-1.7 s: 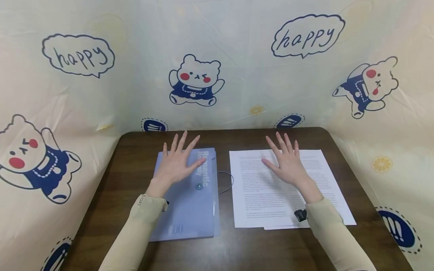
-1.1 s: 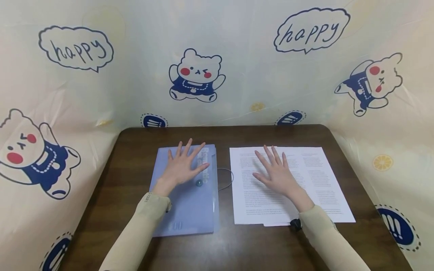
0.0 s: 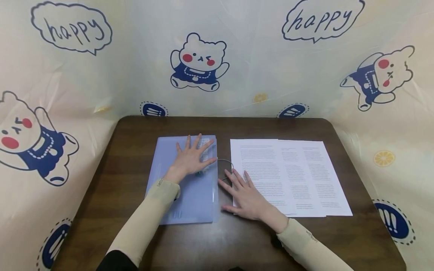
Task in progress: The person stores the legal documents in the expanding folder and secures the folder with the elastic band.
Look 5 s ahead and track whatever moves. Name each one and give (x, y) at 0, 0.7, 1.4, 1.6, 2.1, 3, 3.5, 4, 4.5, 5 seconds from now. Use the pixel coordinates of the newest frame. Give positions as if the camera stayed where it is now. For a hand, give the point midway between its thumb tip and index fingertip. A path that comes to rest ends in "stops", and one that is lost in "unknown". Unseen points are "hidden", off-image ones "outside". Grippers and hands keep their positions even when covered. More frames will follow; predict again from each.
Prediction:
left hand: (208, 149) (210, 152) (208, 155) (208, 155) (207, 156) (210, 156) (208, 152) (205, 148) (198, 144) (193, 140)
right hand: (213, 194) (207, 204) unknown

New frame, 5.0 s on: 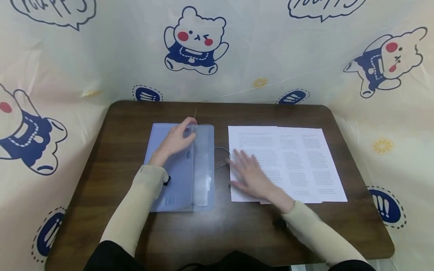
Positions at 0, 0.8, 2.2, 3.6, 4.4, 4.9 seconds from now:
translucent blue expanding folder: (179, 166) (179, 166) (176, 158) (178, 159) stops
white printed document: (256, 163) (256, 163) (258, 161) (263, 159) (253, 152) (250, 150)
left hand: (190, 128) (182, 122) (165, 110) (164, 108) (167, 108) (169, 109)
right hand: (223, 172) (263, 155) (273, 156) (281, 144) (274, 134) (271, 132)

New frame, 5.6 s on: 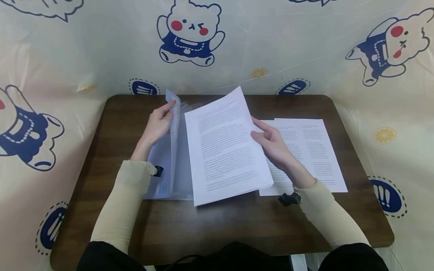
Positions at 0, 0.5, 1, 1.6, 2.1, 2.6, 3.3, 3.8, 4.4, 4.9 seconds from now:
white printed document: (223, 150) (213, 150) (210, 146) (201, 149) (196, 151) (192, 151) (193, 151) (194, 147) (191, 150) (187, 158)
right hand: (243, 124) (231, 126) (229, 122) (218, 129) (206, 135) (197, 136) (195, 139) (194, 147) (186, 157) (212, 146)

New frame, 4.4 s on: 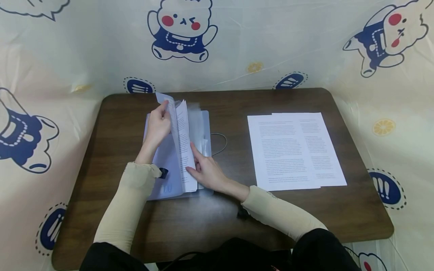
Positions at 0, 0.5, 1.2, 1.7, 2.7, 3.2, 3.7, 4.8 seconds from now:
translucent blue expanding folder: (175, 153) (175, 152) (172, 158) (170, 161) (169, 164) stops
white printed document: (184, 148) (176, 160) stops
white printed document: (281, 151) (281, 151) (281, 151) (282, 159) (274, 161) (273, 154) (253, 159) (225, 157)
left hand: (161, 104) (159, 103) (156, 107) (152, 109) stops
right hand: (182, 154) (208, 144) (300, 140) (296, 153) (291, 145) (293, 138) (274, 135) (242, 130)

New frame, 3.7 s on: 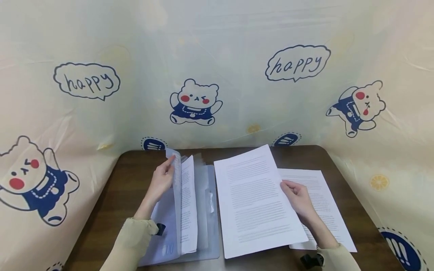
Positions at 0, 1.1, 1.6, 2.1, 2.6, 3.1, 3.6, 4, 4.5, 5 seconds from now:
white printed document: (254, 202) (230, 201) (223, 202) (221, 201) (218, 202) (213, 204) (209, 205) stops
right hand: (274, 182) (245, 178) (236, 181) (235, 180) (230, 183) (224, 189) (221, 186) (219, 185) (215, 188) (211, 188)

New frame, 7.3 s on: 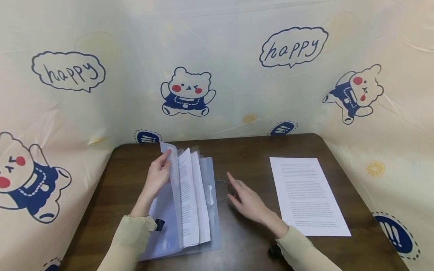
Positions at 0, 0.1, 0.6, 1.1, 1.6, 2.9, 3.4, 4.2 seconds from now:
white printed document: (307, 194) (307, 194) (307, 194) (306, 194) (309, 196) (284, 202) (274, 203) (259, 199)
right hand: (221, 185) (228, 184) (270, 181) (301, 183) (322, 192) (304, 189) (292, 188) (276, 177)

